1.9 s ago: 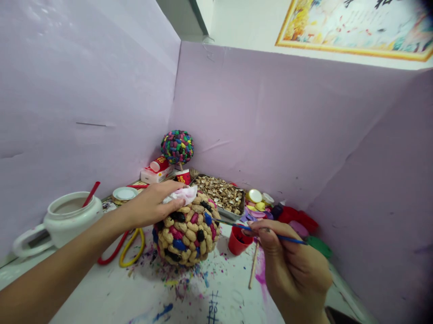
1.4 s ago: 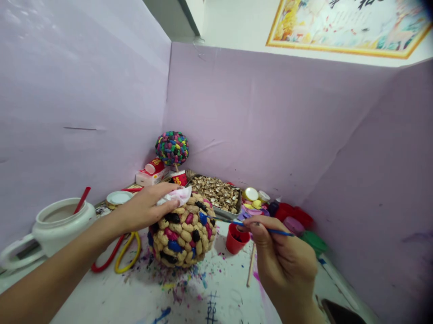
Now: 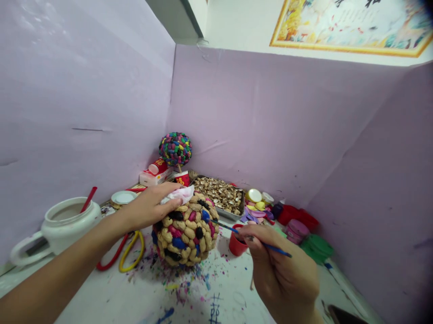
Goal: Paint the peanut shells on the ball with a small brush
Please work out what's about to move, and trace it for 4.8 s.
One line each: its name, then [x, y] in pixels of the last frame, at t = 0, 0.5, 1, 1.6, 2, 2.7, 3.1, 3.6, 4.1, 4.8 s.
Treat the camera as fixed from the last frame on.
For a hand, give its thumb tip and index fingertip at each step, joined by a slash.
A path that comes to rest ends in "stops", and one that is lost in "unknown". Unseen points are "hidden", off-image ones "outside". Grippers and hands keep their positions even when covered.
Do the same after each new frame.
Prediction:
crumpled white-pink tissue: [180, 194] [180, 194] [181, 196] [187, 204] [187, 204] [187, 203] [188, 202] [187, 202] [187, 201] [182, 198]
left hand: [182, 197]/[185, 188] [182, 197]/[185, 189] [184, 199]/[187, 192] [186, 208]/[189, 200] [187, 208]/[189, 199] [187, 207]/[190, 198] [187, 208]/[190, 198] [187, 207]/[190, 197] [186, 205]/[188, 196] [182, 201]/[187, 192]
right hand: [253, 238]/[239, 241] [250, 237]/[240, 240] [252, 238]/[238, 238] [260, 236]/[249, 236] [259, 234]/[248, 235] [256, 231]/[250, 232] [255, 231]/[247, 233] stops

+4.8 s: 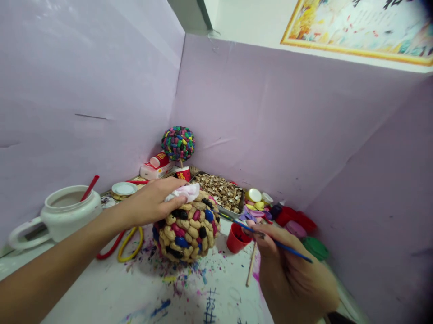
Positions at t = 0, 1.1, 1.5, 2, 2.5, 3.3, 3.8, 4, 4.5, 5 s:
small blue paintbrush: [265, 238] [248, 238] [248, 241] [248, 240] [248, 241] [247, 244] [244, 246] [253, 242] [280, 215] [250, 226]
crumpled white-pink tissue: [185, 193] [176, 188] [176, 187] [176, 187] [177, 187] [176, 187] [176, 187] [176, 187] [173, 188] [171, 188]
left hand: [185, 196]/[189, 187] [174, 194]/[184, 185] [173, 193]/[182, 185] [174, 193]/[184, 185] [174, 193]/[184, 185] [174, 192]/[183, 184] [174, 192]/[183, 184] [175, 191]/[183, 184] [164, 194]/[180, 187] [163, 193]/[178, 186]
right hand: [263, 231]/[252, 230] [249, 240]/[239, 238] [252, 241]/[243, 243] [251, 240]/[243, 241] [252, 240]/[244, 241] [250, 244]/[240, 241] [246, 248]/[235, 247] [254, 240]/[243, 239] [283, 208]/[277, 210] [250, 218]/[253, 234]

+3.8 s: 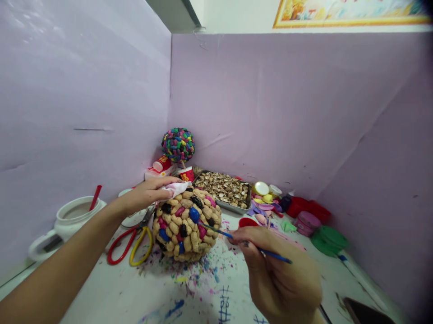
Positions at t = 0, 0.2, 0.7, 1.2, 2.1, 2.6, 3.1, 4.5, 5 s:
small blue paintbrush: [245, 242] [254, 237] [284, 206] [257, 221] [262, 220] [271, 221] [252, 222] [250, 230] [251, 228]
left hand: [175, 193]/[184, 184] [175, 193]/[184, 185] [165, 196]/[181, 188] [164, 196]/[180, 187] [178, 195]/[185, 186] stops
right hand: [248, 244]/[235, 243] [255, 235]/[243, 235] [286, 198]/[281, 201] [256, 212]/[261, 228] [261, 211]/[266, 226] [282, 213]/[269, 219] [260, 218]/[249, 224] [254, 228]/[244, 232] [255, 226]/[247, 231]

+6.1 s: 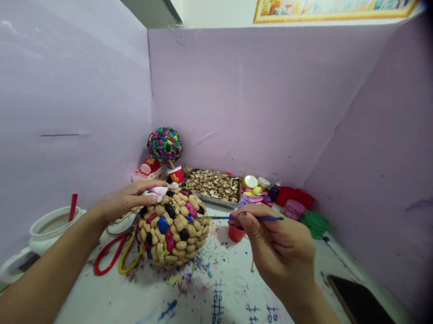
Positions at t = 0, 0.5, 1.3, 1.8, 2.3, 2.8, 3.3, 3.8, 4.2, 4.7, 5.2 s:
right hand: [243, 214]/[233, 224] [237, 211]/[227, 221] [240, 211]/[231, 219] [242, 210]/[233, 220] [243, 211]/[234, 220] [239, 212]/[230, 222] [239, 212]/[231, 222] [237, 213]/[228, 221] [237, 206]/[232, 213] stops

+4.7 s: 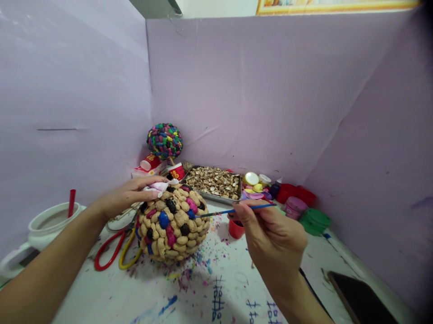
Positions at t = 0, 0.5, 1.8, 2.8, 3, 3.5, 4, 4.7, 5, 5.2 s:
small blue paintbrush: [235, 211] [235, 212] [265, 189] [249, 204] [245, 207] [272, 208] [250, 231] [236, 234] [241, 231] [242, 233]
right hand: [239, 202]/[233, 208] [240, 204]/[236, 211] [263, 192]/[257, 183] [248, 192]/[250, 204] [240, 201]/[247, 217] [279, 198]/[268, 204] [246, 228]/[235, 234] [235, 231]/[224, 238] [239, 227]/[232, 234] [238, 229]/[228, 235]

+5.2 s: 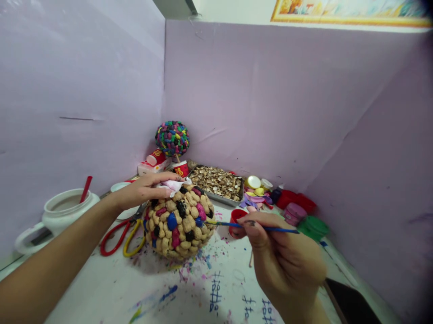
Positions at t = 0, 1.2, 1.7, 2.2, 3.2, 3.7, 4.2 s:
small blue paintbrush: [252, 227] [254, 221] [252, 221] [247, 222] [245, 220] [289, 213] [227, 203]
left hand: [174, 192]/[184, 184] [175, 191]/[185, 182] [174, 191]/[184, 182] [174, 191]/[184, 182] [174, 188]/[181, 181] [173, 190]/[182, 181] [166, 187]/[173, 174]
right hand: [248, 223]/[239, 228] [254, 216]/[245, 228] [256, 216]/[247, 231] [249, 214]/[240, 227] [249, 214]/[242, 226] [273, 208]/[261, 202] [211, 224]/[220, 195]

